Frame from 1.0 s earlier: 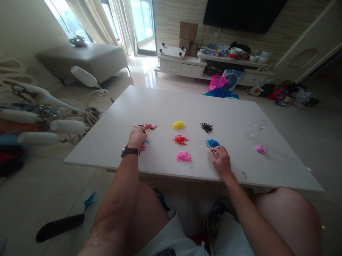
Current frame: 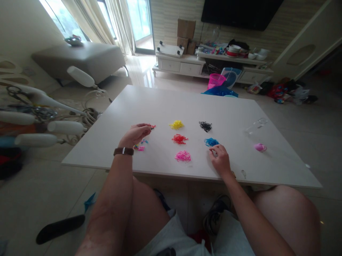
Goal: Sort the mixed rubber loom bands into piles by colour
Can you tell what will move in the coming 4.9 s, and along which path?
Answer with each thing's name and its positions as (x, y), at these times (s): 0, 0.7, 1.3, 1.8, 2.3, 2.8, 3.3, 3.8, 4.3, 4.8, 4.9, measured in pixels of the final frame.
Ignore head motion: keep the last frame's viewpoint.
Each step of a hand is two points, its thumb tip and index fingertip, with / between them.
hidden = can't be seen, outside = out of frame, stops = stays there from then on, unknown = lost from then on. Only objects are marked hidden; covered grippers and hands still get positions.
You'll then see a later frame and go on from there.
small pinch of red loom bands: (151, 129) (175, 139) (183, 144) hidden hidden hidden hidden hidden hidden hidden hidden
bunch of mostly red loom bands: (149, 127) (149, 127) (149, 127) (149, 127) (148, 126) (143, 125) (144, 124) (145, 124) (181, 136) stops
left hand: (152, 128)/(151, 127) (175, 142)/(175, 141) (183, 148)/(184, 148) (176, 124)/(174, 123) (149, 129)/(150, 127) (144, 123)/(144, 124) (140, 122)/(139, 120) (145, 121)/(144, 119) (178, 133)/(179, 133) (178, 134)/(177, 133) (176, 133)/(175, 131)

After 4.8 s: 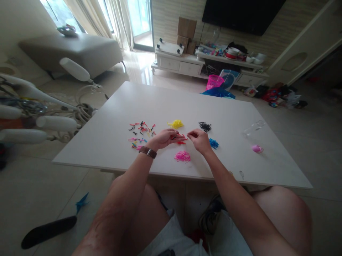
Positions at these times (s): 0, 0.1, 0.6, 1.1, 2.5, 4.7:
left hand: (179, 133)/(177, 132) (176, 133)/(176, 131) (176, 133)/(178, 131) (174, 133)/(177, 130) (172, 127)/(177, 125) (147, 130)/(149, 130)
right hand: (187, 135)/(186, 136) (186, 134)/(186, 135) (175, 135)/(176, 134) (184, 129)/(182, 129) (184, 124)/(183, 125) (208, 135)/(207, 134)

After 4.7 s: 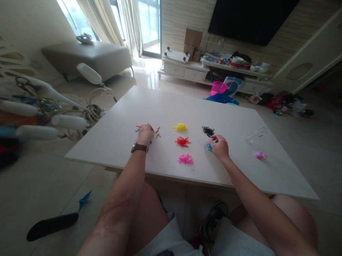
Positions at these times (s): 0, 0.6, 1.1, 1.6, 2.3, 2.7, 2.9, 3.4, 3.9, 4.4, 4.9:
bunch of red and black loom bands: hidden (152, 130) (160, 127) (168, 129) (187, 140) (187, 140) (185, 137) (187, 138) (185, 134) stops
black loom band: hidden hidden hidden hidden hidden (190, 143) (197, 138) (205, 129) hidden hidden hidden
left hand: (152, 132)/(154, 132) (153, 132)/(154, 132) (161, 125)/(159, 126) (168, 128)/(170, 127) (189, 140)/(188, 140) (188, 138)/(187, 139) (187, 137)/(186, 137) (188, 138)/(187, 137) (186, 136)/(186, 135) (184, 133)/(182, 133) (184, 135)/(182, 134)
right hand: (211, 139)/(211, 139) (206, 154)/(204, 152) (206, 155)/(204, 152) (205, 155)/(203, 153) (189, 143)/(186, 141) (191, 144)/(189, 145) (200, 139)/(199, 140) (205, 128)/(206, 131) (184, 136)/(184, 134) (184, 135)/(185, 135) (182, 138)/(183, 138)

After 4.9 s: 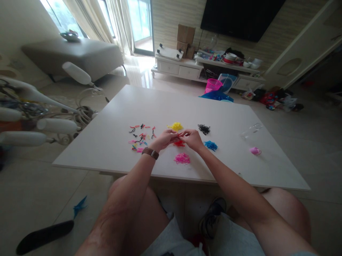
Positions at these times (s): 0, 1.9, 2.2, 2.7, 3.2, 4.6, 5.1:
pinch of red and black loom bands: hidden (153, 132) (165, 132) (184, 141) (185, 142) (177, 136) hidden
left hand: (179, 134)/(177, 134) (155, 136)/(154, 134) (168, 135)/(166, 133) (186, 143)/(183, 139) (186, 143)/(187, 142) (175, 137)/(180, 138) (149, 131)/(151, 127)
right hand: (178, 137)/(179, 138) (198, 150)/(195, 149) (197, 151)/(194, 150) (186, 146)/(184, 142) (185, 144)/(184, 144) (207, 131)/(205, 128) (205, 139)/(203, 134)

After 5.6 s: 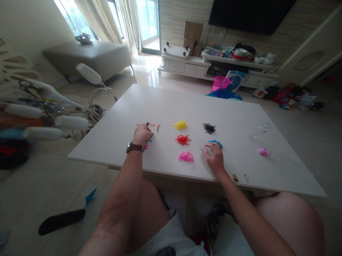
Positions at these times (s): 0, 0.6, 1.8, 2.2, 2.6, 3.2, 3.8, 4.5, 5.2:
pinch of mixed loom bands: hidden hidden (146, 133) (146, 133) (147, 130) (184, 137) (186, 139) (187, 138) (181, 133)
left hand: (151, 136)/(151, 135) (150, 131)/(149, 130) (148, 134)/(147, 133) (146, 135)/(146, 134) (148, 132)/(147, 132) (185, 138)/(184, 139) (186, 140)/(186, 141) (186, 139)/(186, 138) (182, 135)/(181, 133)
right hand: (206, 150)/(204, 146) (206, 150)/(203, 147) (206, 150)/(203, 149) (205, 150)/(203, 150) (206, 150)/(203, 150) (191, 151)/(188, 140) (193, 146)/(189, 138) (190, 139)/(189, 138) (207, 126)/(207, 127)

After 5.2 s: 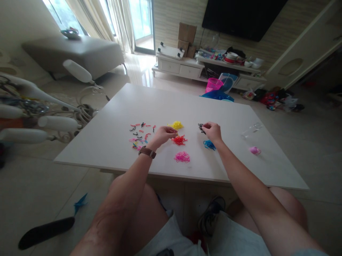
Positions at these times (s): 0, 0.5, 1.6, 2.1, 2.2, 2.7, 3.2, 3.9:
red loom band: hidden hidden hidden (148, 135) (152, 131) (176, 134) hidden hidden
red loom band: hidden hidden hidden hidden hidden hidden (153, 131) (188, 142)
left hand: (179, 135)/(177, 133) (179, 132)/(176, 130) (150, 132)/(150, 130) (149, 136)/(148, 137) (152, 132)/(152, 135) (174, 133)/(173, 132) (152, 132)/(149, 130) (190, 146)/(188, 147)
right hand: (202, 127)/(202, 127) (175, 134)/(176, 133) (207, 141)/(205, 140) (210, 154)/(207, 152) (210, 153)/(207, 152) (210, 154)/(207, 152) (210, 154)/(207, 152) (193, 150)/(191, 145)

